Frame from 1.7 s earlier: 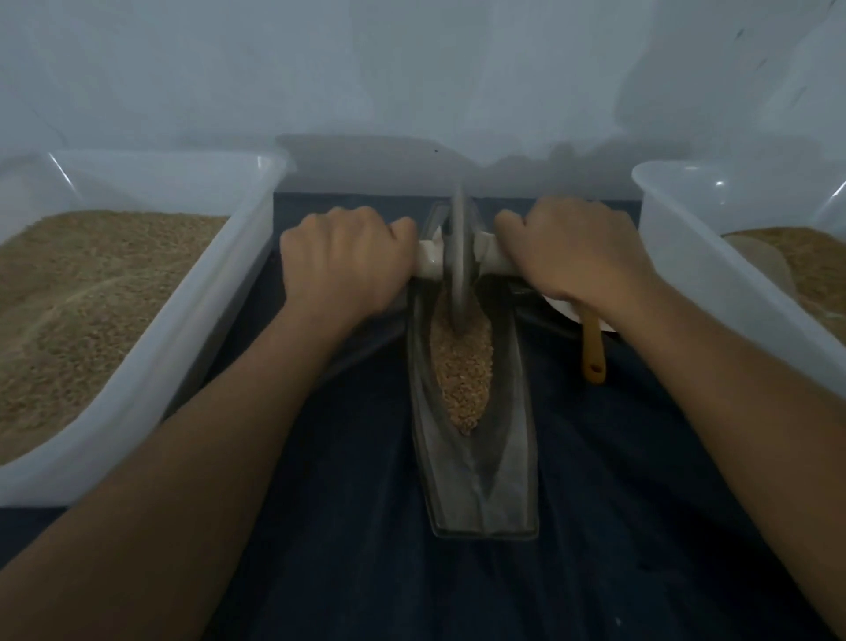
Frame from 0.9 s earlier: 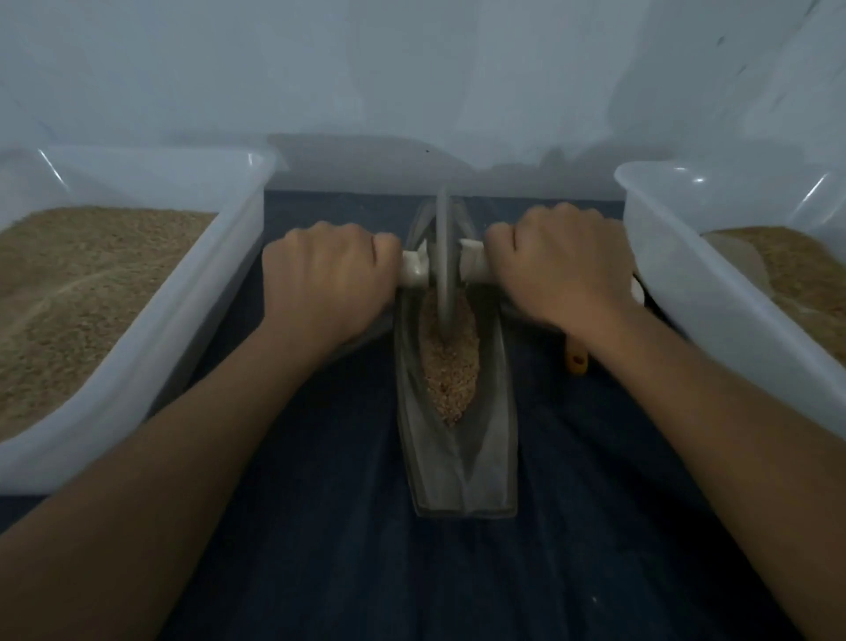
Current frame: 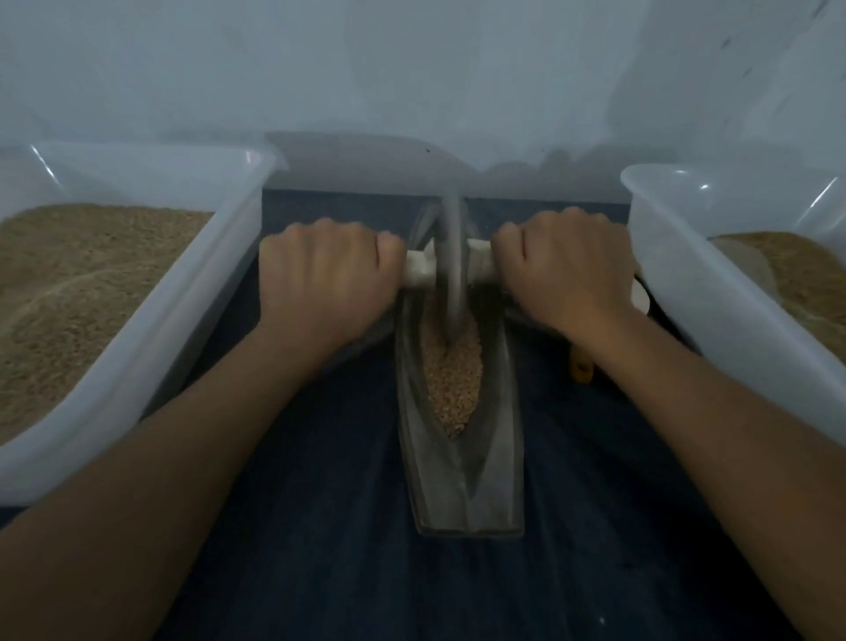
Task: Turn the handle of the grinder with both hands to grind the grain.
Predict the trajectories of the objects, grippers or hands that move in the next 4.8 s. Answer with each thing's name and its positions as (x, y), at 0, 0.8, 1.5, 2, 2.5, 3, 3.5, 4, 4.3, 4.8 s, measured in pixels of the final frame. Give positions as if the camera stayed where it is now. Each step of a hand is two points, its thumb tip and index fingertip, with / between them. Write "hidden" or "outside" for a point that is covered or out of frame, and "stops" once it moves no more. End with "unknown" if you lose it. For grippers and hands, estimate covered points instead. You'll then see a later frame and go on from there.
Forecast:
metal grinding wheel with white handles: (453, 267) (452, 292) (453, 307) (449, 247) (459, 312) (451, 232) (453, 304) (453, 241) (454, 292) (455, 242)
left hand: (371, 250)/(358, 269) (369, 277)/(350, 302) (370, 292)/(350, 316) (374, 232)/(368, 238) (366, 298)/(350, 322) (375, 205)/(361, 212) (368, 287)/(350, 314) (388, 210)/(365, 219) (376, 276)/(352, 301) (393, 208)/(369, 216)
right hand: (518, 221)/(544, 275) (524, 250)/(545, 307) (538, 274)/(553, 317) (507, 202)/(531, 247) (540, 283)/(555, 321) (515, 196)/(526, 229) (533, 279)/(549, 319) (509, 201)/(529, 242) (529, 260)/(546, 307) (514, 204)/(529, 248)

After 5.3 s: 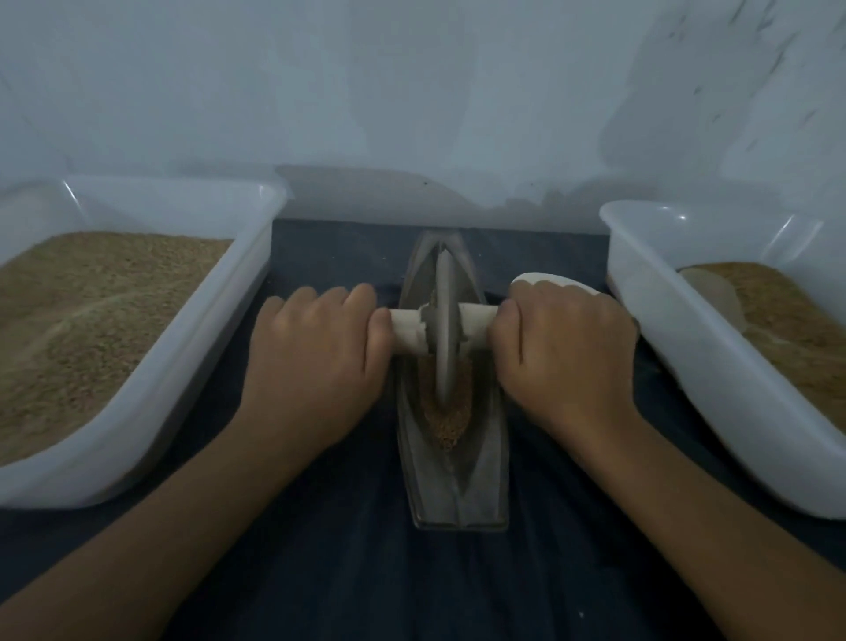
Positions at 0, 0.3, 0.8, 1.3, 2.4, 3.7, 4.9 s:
metal grinding wheel with white handles: (446, 328) (444, 286) (450, 302) (445, 283) (458, 271) (453, 325) (451, 326)
left hand: (371, 310)/(352, 336) (376, 274)/(365, 289) (380, 288)/(365, 307) (379, 269)/(368, 276) (397, 239)/(382, 258) (375, 306)/(356, 329) (379, 311)/(364, 327)
right hand: (518, 296)/(535, 341) (498, 249)/(521, 289) (514, 280)/(526, 326) (502, 248)/(520, 293) (509, 251)/(526, 281) (520, 296)/(533, 337) (521, 309)/(536, 338)

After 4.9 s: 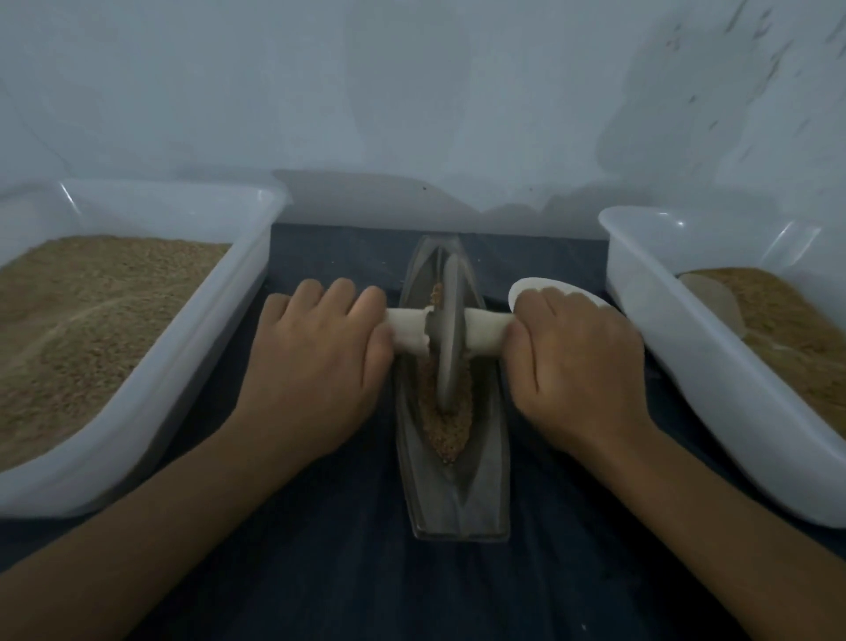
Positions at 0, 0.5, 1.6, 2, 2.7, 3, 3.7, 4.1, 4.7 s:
metal grinding wheel with white handles: (451, 332) (454, 281) (446, 302) (455, 323) (455, 323) (451, 314) (455, 331) (444, 288) (449, 325)
left hand: (377, 317)/(363, 333) (382, 270)/(376, 280) (377, 284)/(362, 304) (384, 297)/(360, 323) (382, 300)/(359, 324) (381, 287)/(357, 314) (378, 314)/(357, 331) (384, 274)/(366, 293) (374, 311)/(354, 330)
right hand: (521, 315)/(536, 344) (507, 260)/(524, 301) (509, 271)/(523, 314) (518, 300)/(527, 332) (523, 300)/(531, 334) (513, 286)/(521, 325) (522, 312)/(530, 339) (500, 252)/(521, 288) (516, 299)/(528, 332)

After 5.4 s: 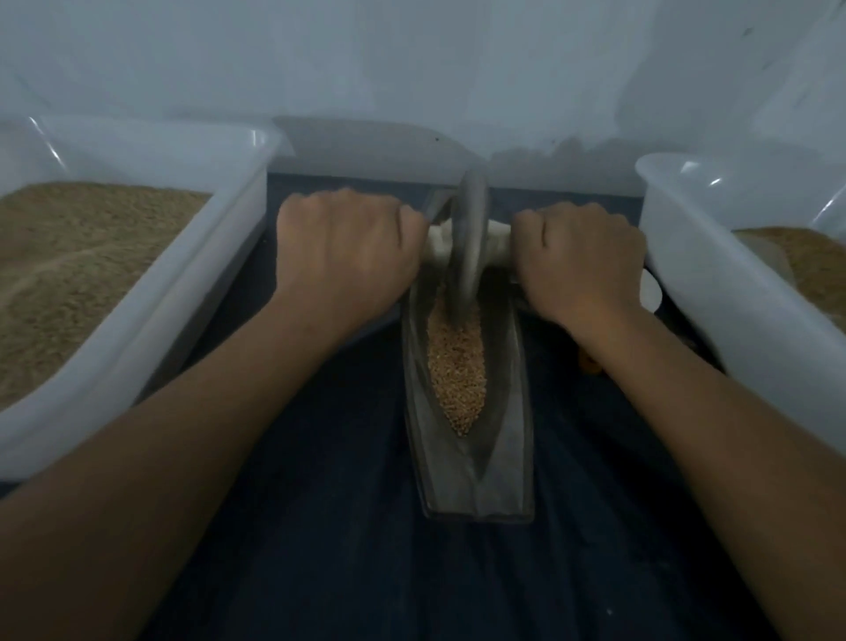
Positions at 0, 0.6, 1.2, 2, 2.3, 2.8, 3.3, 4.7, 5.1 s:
metal grinding wheel with white handles: (467, 244) (461, 247) (465, 283) (461, 242) (466, 297) (463, 225) (474, 318) (462, 240) (462, 298)
left hand: (390, 220)/(384, 246) (385, 224)/(368, 248) (381, 272)/(361, 288) (390, 214)/(370, 240) (379, 308)/(358, 308) (409, 180)/(382, 225) (396, 315)/(365, 251) (395, 205)/(383, 220) (396, 272)/(374, 272)
right hand: (537, 208)/(547, 261) (529, 203)/(541, 259) (548, 258)/(558, 289) (535, 211)/(545, 263) (555, 294)/(561, 311) (532, 190)/(537, 242) (563, 311)/(550, 276) (529, 217)/(540, 240) (545, 283)/(560, 300)

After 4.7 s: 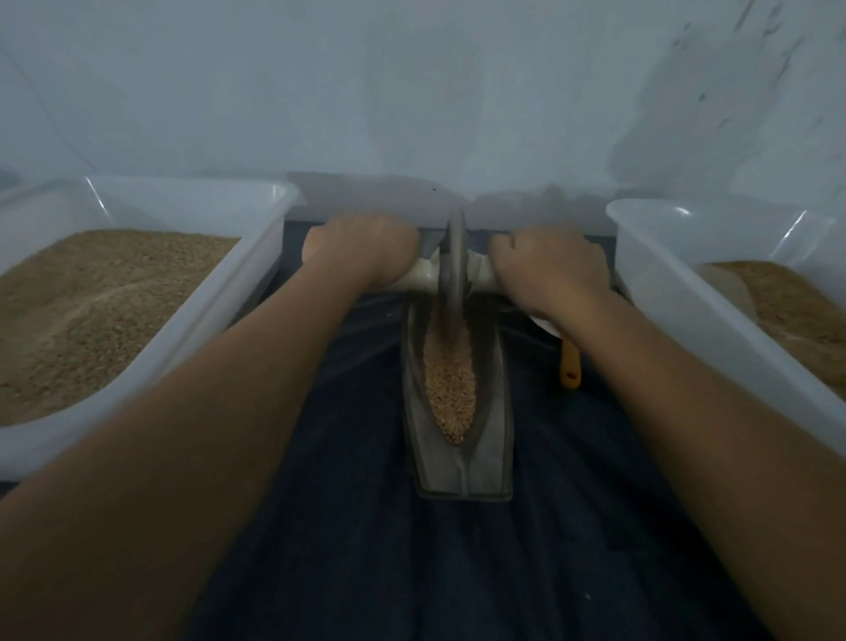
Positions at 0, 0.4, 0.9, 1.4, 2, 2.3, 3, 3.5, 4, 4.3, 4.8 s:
metal grinding wheel with white handles: (455, 274) (454, 321) (448, 280) (458, 291) (453, 336) (458, 273) (455, 304) (456, 321) (457, 254) (455, 325) (455, 256)
left hand: (396, 245)/(385, 258) (396, 300)/(377, 301) (393, 273)/(383, 274) (408, 251)/(390, 267) (382, 325)/(370, 318) (401, 246)/(388, 257) (398, 275)/(383, 285) (398, 293)/(390, 278) (404, 231)/(390, 248) (396, 296)/(383, 269) (406, 234)/(393, 250)
right hand: (513, 253)/(523, 272) (526, 307)/(538, 320) (499, 239)/(517, 272) (520, 259)/(531, 278) (522, 292)/(517, 328) (515, 252)/(523, 267) (512, 261)/(522, 307) (522, 287)/(516, 294) (512, 242)/(519, 263) (516, 296)/(509, 294) (502, 231)/(514, 264)

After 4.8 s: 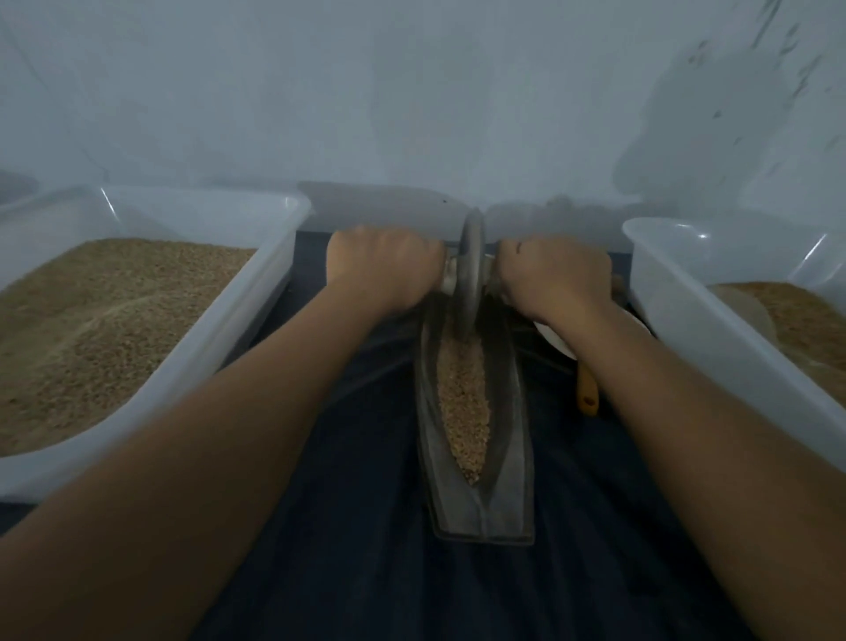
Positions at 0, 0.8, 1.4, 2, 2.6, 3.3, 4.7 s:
metal grinding wheel with white handles: (469, 274) (466, 277) (469, 281) (470, 323) (472, 348) (475, 339) (468, 292)
left hand: (420, 250)/(406, 265) (417, 265)/(401, 278) (417, 246)/(402, 259) (419, 294)/(404, 272) (410, 313)/(398, 274) (417, 304)/(392, 274) (422, 269)/(398, 290)
right hand: (518, 249)/(529, 283) (514, 251)/(521, 290) (513, 242)/(524, 288) (518, 273)/(515, 299) (535, 319)/(532, 286) (528, 305)/(524, 291) (516, 252)/(521, 301)

